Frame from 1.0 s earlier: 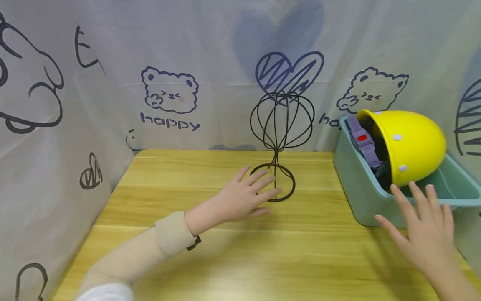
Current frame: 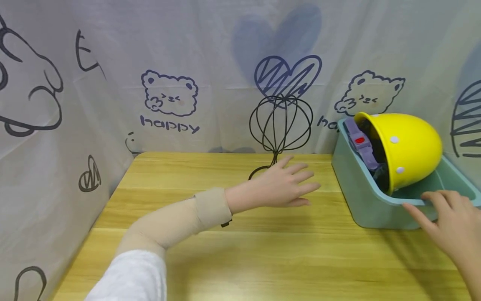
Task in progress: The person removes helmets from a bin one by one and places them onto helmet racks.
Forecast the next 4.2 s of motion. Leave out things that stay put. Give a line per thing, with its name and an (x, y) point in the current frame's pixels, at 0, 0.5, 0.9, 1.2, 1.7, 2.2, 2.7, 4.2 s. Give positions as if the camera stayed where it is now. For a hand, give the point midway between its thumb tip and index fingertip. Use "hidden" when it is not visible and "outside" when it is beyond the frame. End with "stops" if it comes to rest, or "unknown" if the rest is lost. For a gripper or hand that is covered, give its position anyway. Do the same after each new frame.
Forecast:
yellow safety helmet: (399, 151) (399, 151) (399, 151) (399, 151) (399, 151) (399, 151) (402, 150) (412, 147)
left hand: (309, 192) (328, 180) (339, 163) (345, 150) (355, 141) (360, 136) (363, 142) (374, 159)

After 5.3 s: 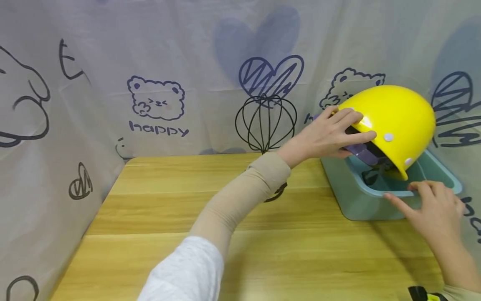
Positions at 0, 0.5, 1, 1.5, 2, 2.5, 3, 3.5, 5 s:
yellow safety helmet: (389, 127) (385, 117) (375, 106) (358, 93) (344, 80) (324, 78) (305, 76) (291, 79) (270, 107)
left hand: (356, 147) (350, 138) (340, 129) (329, 116) (316, 105) (300, 101) (285, 102) (271, 108) (256, 142)

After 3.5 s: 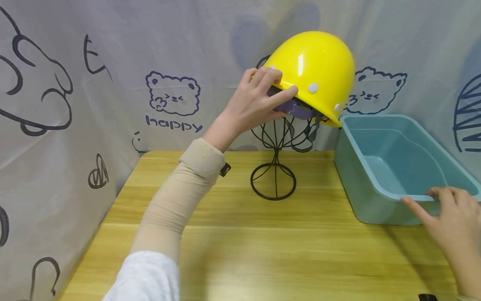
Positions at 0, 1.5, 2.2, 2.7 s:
yellow safety helmet: (310, 77) (287, 105) (282, 111) (282, 113)
left hand: (288, 106) (270, 140) (263, 151) (259, 161)

